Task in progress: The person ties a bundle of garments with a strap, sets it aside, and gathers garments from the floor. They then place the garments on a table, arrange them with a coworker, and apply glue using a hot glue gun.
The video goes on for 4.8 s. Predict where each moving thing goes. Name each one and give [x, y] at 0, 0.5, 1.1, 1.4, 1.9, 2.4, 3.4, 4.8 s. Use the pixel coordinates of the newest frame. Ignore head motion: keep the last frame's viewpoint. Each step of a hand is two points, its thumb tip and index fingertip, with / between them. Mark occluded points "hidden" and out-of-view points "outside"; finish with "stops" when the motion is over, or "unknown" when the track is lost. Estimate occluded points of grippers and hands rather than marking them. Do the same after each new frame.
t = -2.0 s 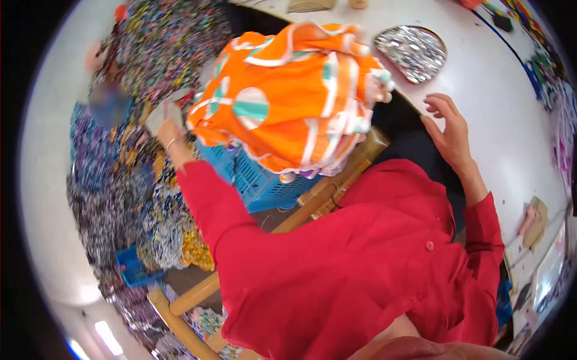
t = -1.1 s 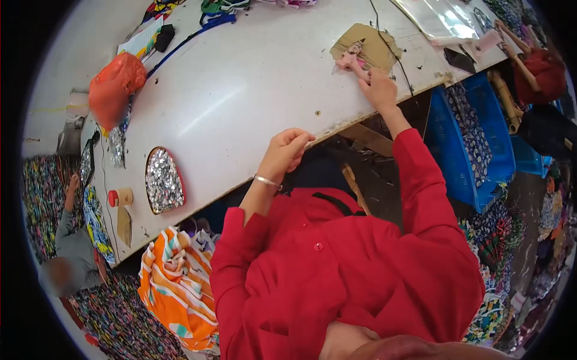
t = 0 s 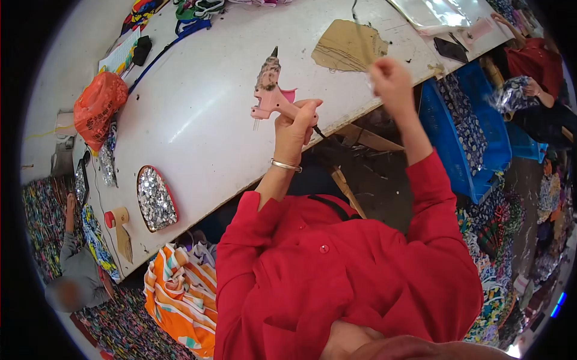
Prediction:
pink hot glue gun: [272, 97] [259, 77] [242, 56] [239, 56] [231, 65] [228, 69] [232, 65] [210, 35]
brown cardboard piece: [349, 47] [349, 47] [347, 44] [346, 51] [346, 55] [348, 37] [359, 43] [317, 95]
left hand: [311, 103]/[319, 103] [302, 84]/[304, 86] [283, 72]/[288, 77] [280, 70]/[285, 75] [277, 72]/[284, 77] [279, 76]/[285, 80] [273, 76]/[279, 82] [214, 37]/[230, 49]
right hand: [372, 67]/[372, 69] [315, 89]/[307, 75] [338, 64]/[343, 39] [347, 77]/[342, 48] [355, 77]/[336, 60] [378, 46]/[358, 29] [379, 33]/[371, 22] [345, 91]/[342, 86]

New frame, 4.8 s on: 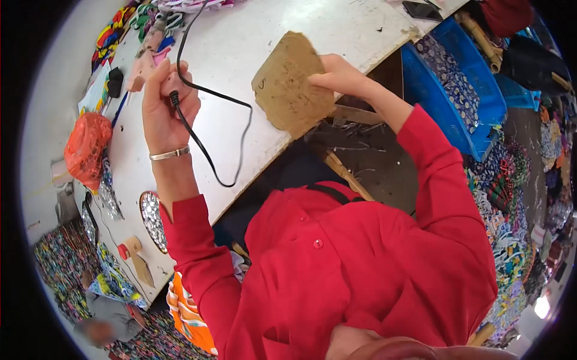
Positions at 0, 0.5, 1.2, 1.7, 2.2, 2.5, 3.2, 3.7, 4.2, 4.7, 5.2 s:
pink hot glue gun: [150, 67] [188, 63] [168, 72] [176, 75] [245, 50] outside outside [324, 6] stops
brown cardboard piece: [292, 84] [468, 81] [381, 41] outside [309, 7] stops
left hand: [167, 60]/[185, 66] [206, 60]/[218, 69] [188, 67]/[199, 76] [197, 69]/[209, 77] [268, 61]/[273, 63] [367, 107]/[361, 95] [240, 154]/[245, 152] [205, 156]/[208, 154] [200, 169]/[201, 166] stops
right hand: [317, 74]/[313, 70] [477, 75]/[478, 74] [398, 41]/[400, 41] [388, 11]/[391, 4] [278, 92]/[271, 78] [448, 28]/[446, 8] [340, 14]/[343, 9] [207, 32]/[207, 22] [178, 36]/[182, 30] [120, 125]/[119, 124] [126, 125]/[126, 123]

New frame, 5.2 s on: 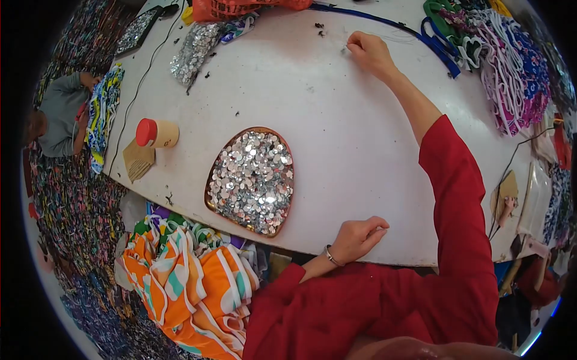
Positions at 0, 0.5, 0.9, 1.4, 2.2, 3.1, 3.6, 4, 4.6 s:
small black scrap: [319, 26] [318, 28] [327, 35] [484, 228] hidden hidden hidden hidden hidden
left hand: [382, 231]/[384, 224] [384, 231]/[385, 226] [383, 231]/[385, 226] [383, 229]/[385, 227] [385, 261]/[385, 257] [259, 213]/[256, 208] [283, 206]/[280, 206] [325, 249]/[326, 243] [379, 323]/[394, 322]
right hand: [349, 44]/[349, 42] [326, 24]/[327, 21] [329, 39]/[331, 34] [484, 233]/[481, 233] [470, 282]/[472, 278] [407, 278]/[408, 277] [402, 280]/[404, 279] [401, 280]/[398, 280] [401, 319]/[395, 321]

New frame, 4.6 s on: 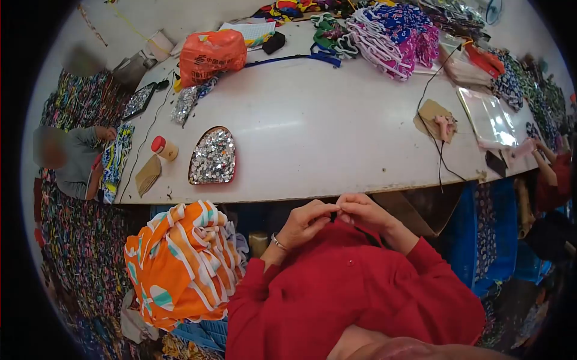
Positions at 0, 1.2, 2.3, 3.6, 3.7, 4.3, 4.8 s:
bundle of orange polka-dot garments: [182, 263] [182, 263] [182, 263] [182, 263] [182, 263] [184, 276] [185, 279]
left hand: [327, 219]/[337, 207] [312, 141]/[315, 143] [271, 351]/[266, 358] outside [200, 348]/[201, 348] [156, 314]/[157, 314] [159, 315]/[164, 318]
right hand: [343, 204]/[341, 211] [339, 140]/[331, 123] [357, 143]/[342, 131] [145, 231]/[142, 225] [142, 229]/[140, 224] [150, 245]/[162, 243] [150, 243]/[156, 238]

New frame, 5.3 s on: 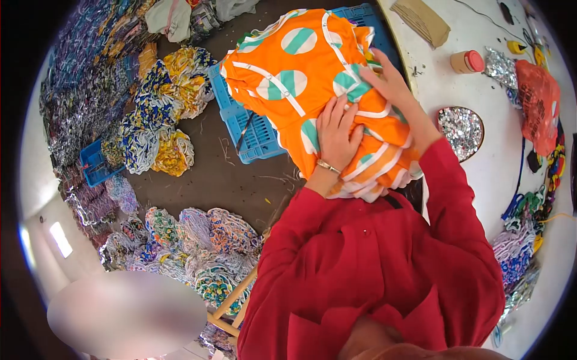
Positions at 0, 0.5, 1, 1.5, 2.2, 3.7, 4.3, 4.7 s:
bundle of orange polka-dot garments: [320, 99] [322, 95] [317, 99] [315, 101] [314, 103] [313, 111] [308, 107] [310, 100]
dark fabric tying strap: [243, 130] [243, 130] [243, 130] [243, 130] [243, 130] [243, 130] [248, 131] [264, 123]
left hand: [358, 126]/[354, 104] [349, 129]/[353, 113] [346, 132]/[350, 116] [345, 132]/[349, 116] [345, 127]/[349, 112] [347, 126]/[346, 112] [285, 156]/[285, 150] [261, 123]/[260, 121]
right hand: [362, 71]/[372, 54] [378, 104]/[380, 90] [378, 92]/[379, 91] [376, 87]/[378, 85] [394, 74]/[398, 77] [322, 125]/[327, 127] [296, 129]/[302, 127] [295, 124]/[298, 122]

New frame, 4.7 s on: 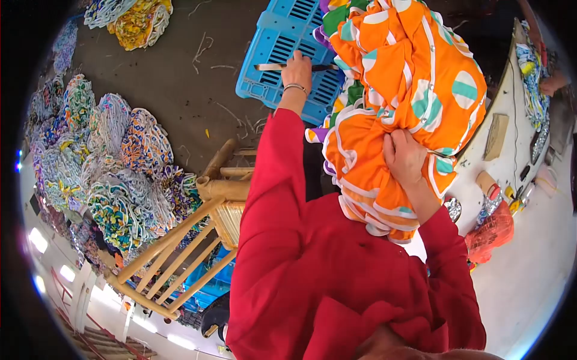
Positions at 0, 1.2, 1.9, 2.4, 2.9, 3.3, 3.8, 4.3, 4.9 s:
bundle of orange polka-dot garments: [401, 115] [436, 156] [439, 165] [435, 162] [443, 169] [445, 168] [443, 168] [436, 166] [436, 165]
dark fabric tying strap: [302, 67] [407, 130] [413, 130] [418, 130] [423, 131] [417, 137] [424, 151] [422, 149] [425, 154]
left hand: [303, 68]/[303, 64] [447, 199]/[440, 196] [456, 171]/[462, 167] [432, 149]/[435, 142] [442, 162]/[451, 160] [445, 167]/[445, 163] [442, 177]/[436, 169] [441, 166]/[437, 174] [445, 174]/[437, 182]
right hand: [388, 136]/[395, 139] [395, 142]/[397, 140] [426, 159]/[427, 157] [455, 156]/[443, 153] [440, 186]/[441, 182] [463, 175]/[468, 173] [454, 201]/[464, 195] [445, 186]/[447, 180] [448, 183]/[453, 185]

